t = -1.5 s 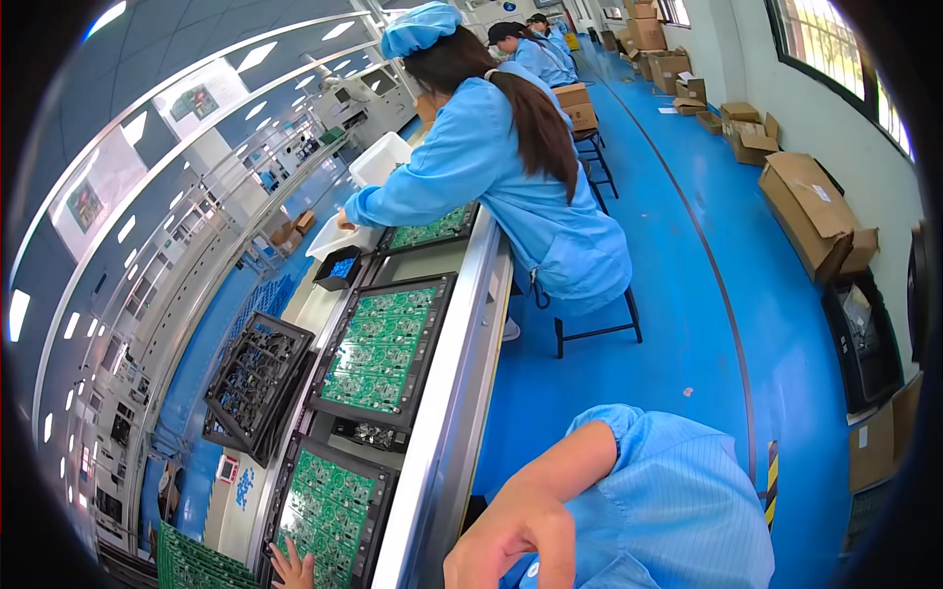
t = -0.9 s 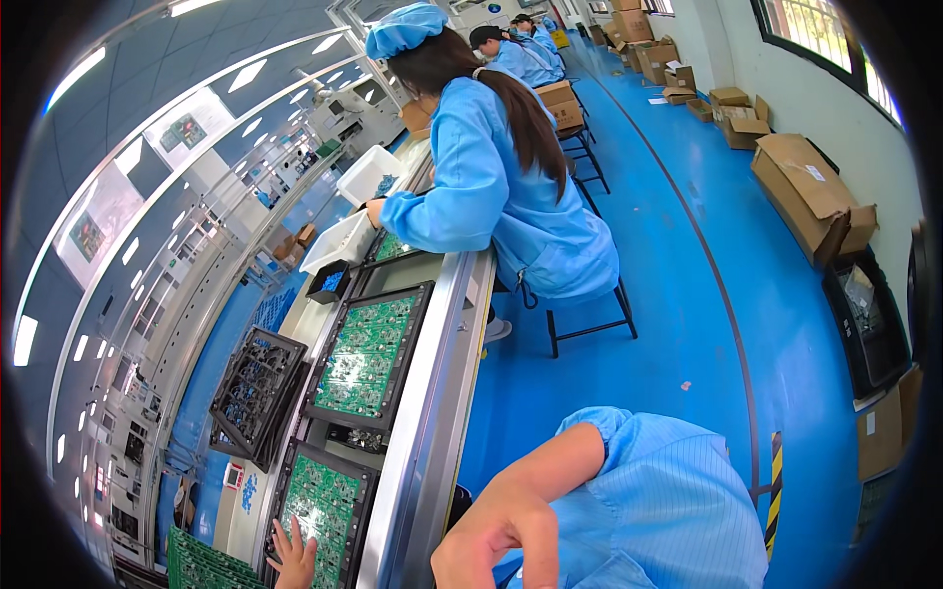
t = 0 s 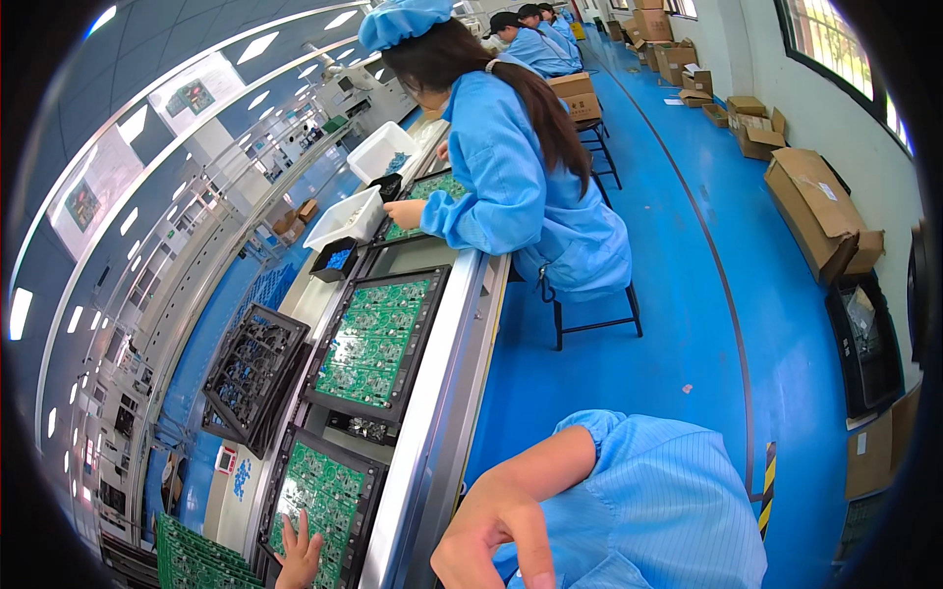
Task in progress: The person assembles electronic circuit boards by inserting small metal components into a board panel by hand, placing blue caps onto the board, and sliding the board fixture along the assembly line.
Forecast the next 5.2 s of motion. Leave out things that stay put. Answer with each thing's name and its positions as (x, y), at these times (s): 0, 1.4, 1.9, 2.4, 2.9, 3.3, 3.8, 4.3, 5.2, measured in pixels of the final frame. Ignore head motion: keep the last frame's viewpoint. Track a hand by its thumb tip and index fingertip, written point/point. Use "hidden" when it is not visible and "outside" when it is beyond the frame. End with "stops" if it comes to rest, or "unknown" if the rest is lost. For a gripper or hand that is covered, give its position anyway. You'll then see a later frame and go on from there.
left hand: (319, 541)/(308, 521) (341, 532)/(320, 516) (258, 544)/(263, 546) (275, 541)/(274, 545) outside outside outside/(317, 579) (355, 550)/(349, 530) (351, 555)/(355, 530)
right hand: outside (297, 450)/(296, 450) (282, 518)/(277, 524) (292, 521)/(288, 531) (314, 542)/(307, 555) (355, 556)/(344, 560) (317, 476)/(312, 478) (379, 483)/(372, 489) (372, 499)/(371, 493)

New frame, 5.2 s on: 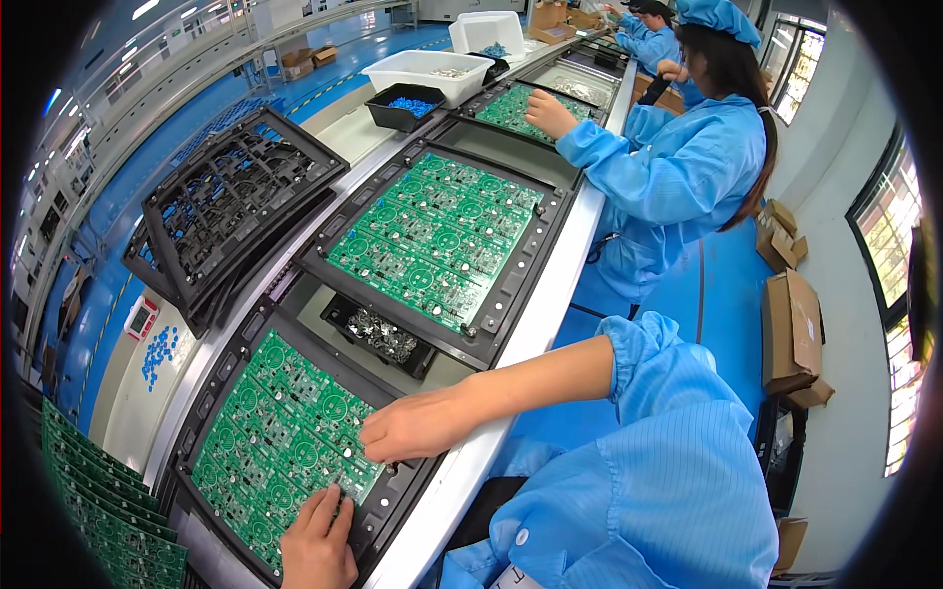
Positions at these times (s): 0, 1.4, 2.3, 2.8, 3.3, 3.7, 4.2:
left hand: (339, 533)/(352, 499) (226, 533)/(237, 550) (233, 534)/(235, 546) (225, 541)/(237, 538) (271, 532)/(261, 515) (265, 538)/(257, 526) (240, 545)/(241, 543)
right hand: (392, 460)/(394, 452) (367, 327)/(362, 310) (364, 294)/(363, 292) (330, 309)/(324, 300) (330, 307)/(324, 303) (325, 310)/(320, 308) (343, 295)/(333, 289)

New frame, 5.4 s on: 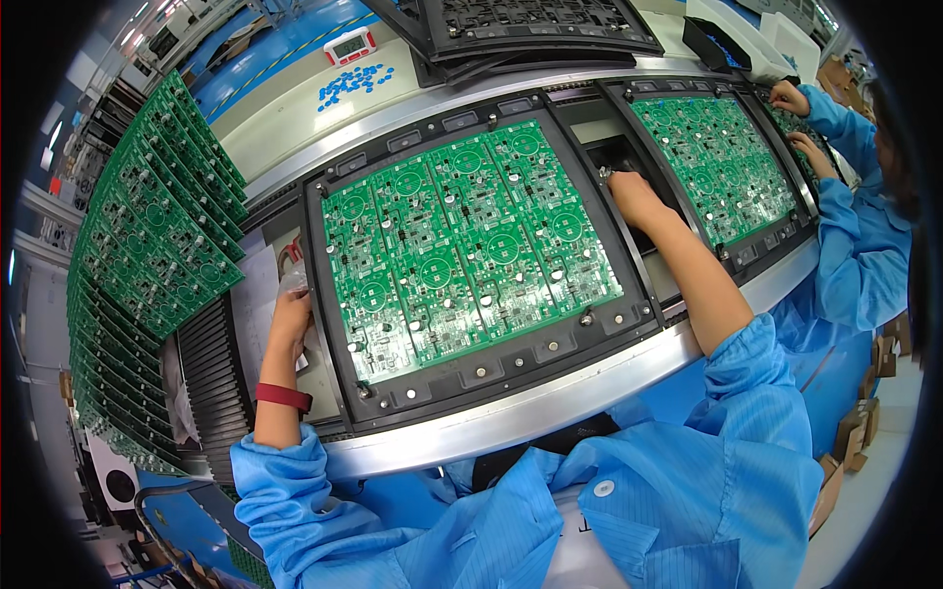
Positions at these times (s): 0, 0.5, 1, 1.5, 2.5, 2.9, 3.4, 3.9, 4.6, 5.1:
handful of small metal components: hidden hidden hidden (292, 318) (309, 260) (315, 222) (297, 229) (297, 235) (311, 219) (310, 214)
few small metal components: hidden hidden hidden hidden hidden hidden hidden (607, 167) (546, 113) (541, 118)
left hand: (317, 292)/(324, 289) (324, 298)/(331, 296) (316, 297)/(327, 295) (298, 302)/(304, 309) (307, 237)/(322, 225) (312, 194)/(326, 183) (294, 207)/(303, 195) (297, 210)/(304, 199) (324, 190)/(327, 193) (344, 185)/(344, 187)
right hand: (615, 199)/(616, 198) (615, 198)/(614, 196) (606, 197)/(604, 195) (608, 201)/(608, 199) (612, 201)/(611, 198) (618, 198)/(617, 199) (620, 199)/(620, 203) (612, 181)/(610, 178) (540, 102)/(539, 105) (541, 112)/(539, 113)

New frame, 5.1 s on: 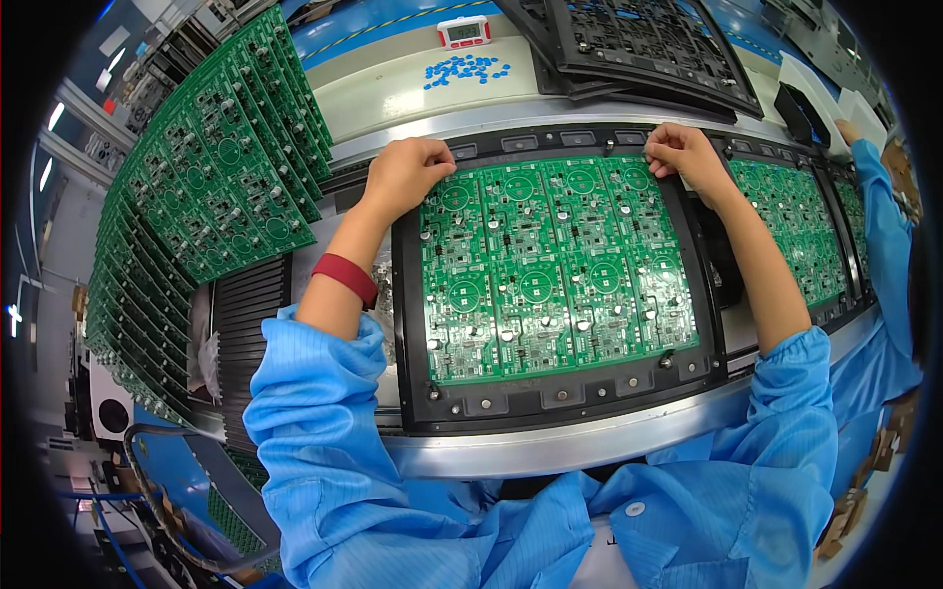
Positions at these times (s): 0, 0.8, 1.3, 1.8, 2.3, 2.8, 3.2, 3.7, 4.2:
handful of small metal components: (406, 191) (404, 184) (404, 174) (392, 166) (388, 171) (383, 176) (379, 180) (393, 177) hidden
few small metal components: (650, 153) (638, 154) (632, 151) hidden hidden hidden hidden hidden (699, 237)
left hand: (443, 170)/(441, 172) (421, 163)/(432, 155) (418, 144)/(432, 153) (406, 137)/(417, 129) (384, 134)/(391, 129) (398, 141)/(402, 140) (393, 154)/(393, 155) (407, 157)/(409, 155) (454, 170)/(453, 170)
right hand: (651, 147)/(649, 148) (645, 156)/(644, 157) (642, 156)/(640, 153) (701, 195)/(701, 197) (668, 244)/(669, 241) (658, 250)/(658, 244) (665, 247)/(668, 241) (678, 248)/(677, 243) (705, 242)/(695, 238)

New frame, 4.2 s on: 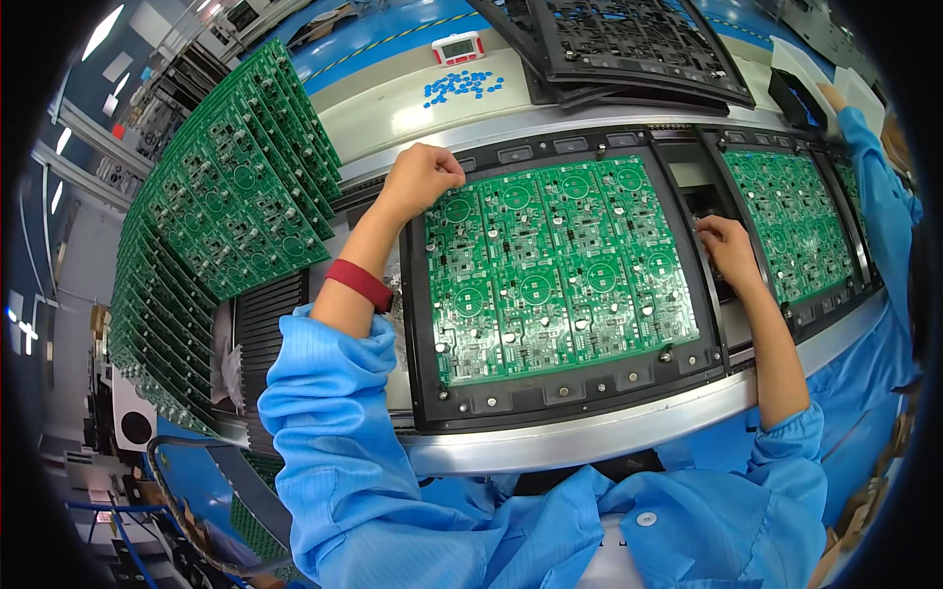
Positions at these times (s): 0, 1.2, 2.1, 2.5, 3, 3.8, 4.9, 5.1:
handful of small metal components: hidden (423, 191) (436, 191) (442, 190) (450, 186) hidden (472, 164) (471, 166)
few small metal components: (700, 231) (665, 160) (637, 129) hidden hidden hidden (698, 223) (697, 217)
left hand: (457, 182)/(457, 182) (436, 169)/(446, 160) (445, 166)/(455, 159) (453, 164)/(462, 159) (455, 162)/(471, 160) (500, 168)/(507, 163) (488, 144)/(499, 142) (493, 152)/(505, 149)
right hand: (706, 236)/(696, 233) (670, 149)/(668, 154) (646, 134)/(641, 126) (710, 222)/(708, 220) (695, 249)/(700, 249) (699, 251)/(698, 247) (703, 237)/(703, 233) (702, 219)/(696, 214)

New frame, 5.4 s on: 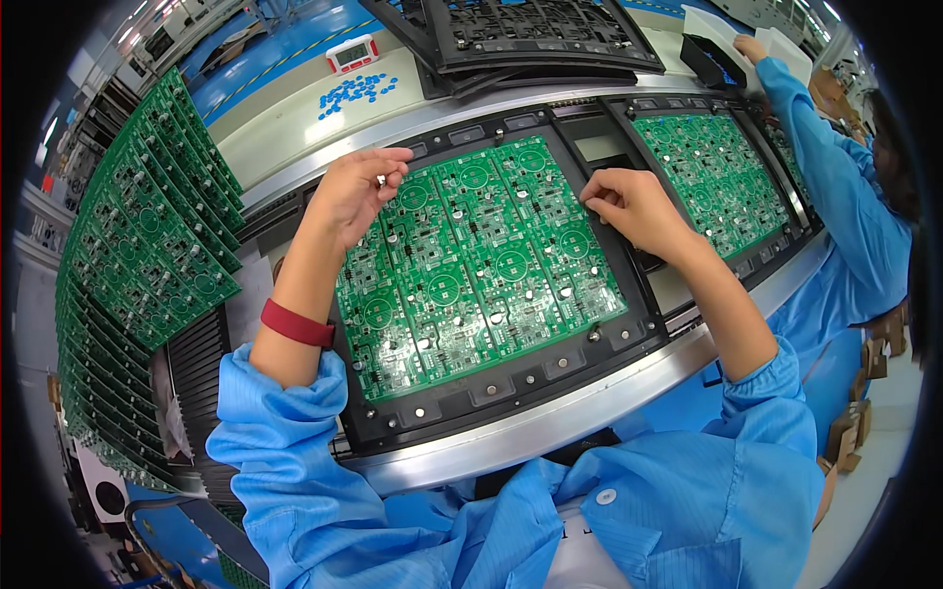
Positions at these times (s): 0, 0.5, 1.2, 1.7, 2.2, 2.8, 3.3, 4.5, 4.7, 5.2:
handful of small metal components: (383, 180) (370, 195) (381, 187) hidden hidden hidden hidden hidden hidden (380, 177)
few small metal components: (585, 200) (523, 132) (475, 152) hidden hidden hidden hidden (599, 208) (599, 203) (578, 213)
left hand: (395, 159)/(408, 153) (392, 167)/(400, 162) (404, 164)/(405, 161) (429, 156)/(428, 162) (434, 141)/(440, 146) (418, 138)/(421, 145) (363, 136)/(363, 136) (415, 176)/(414, 176) (413, 177)/(412, 179) (390, 156)/(398, 154)
right hand: (601, 208)/(591, 205) (535, 136)/(534, 138) (488, 151)/(490, 148) (499, 147)/(506, 143) (567, 141)/(568, 144) (593, 158)/(593, 159) (598, 99)/(600, 99) (617, 211)/(611, 211) (613, 208)/(610, 207) (601, 222)/(591, 213)

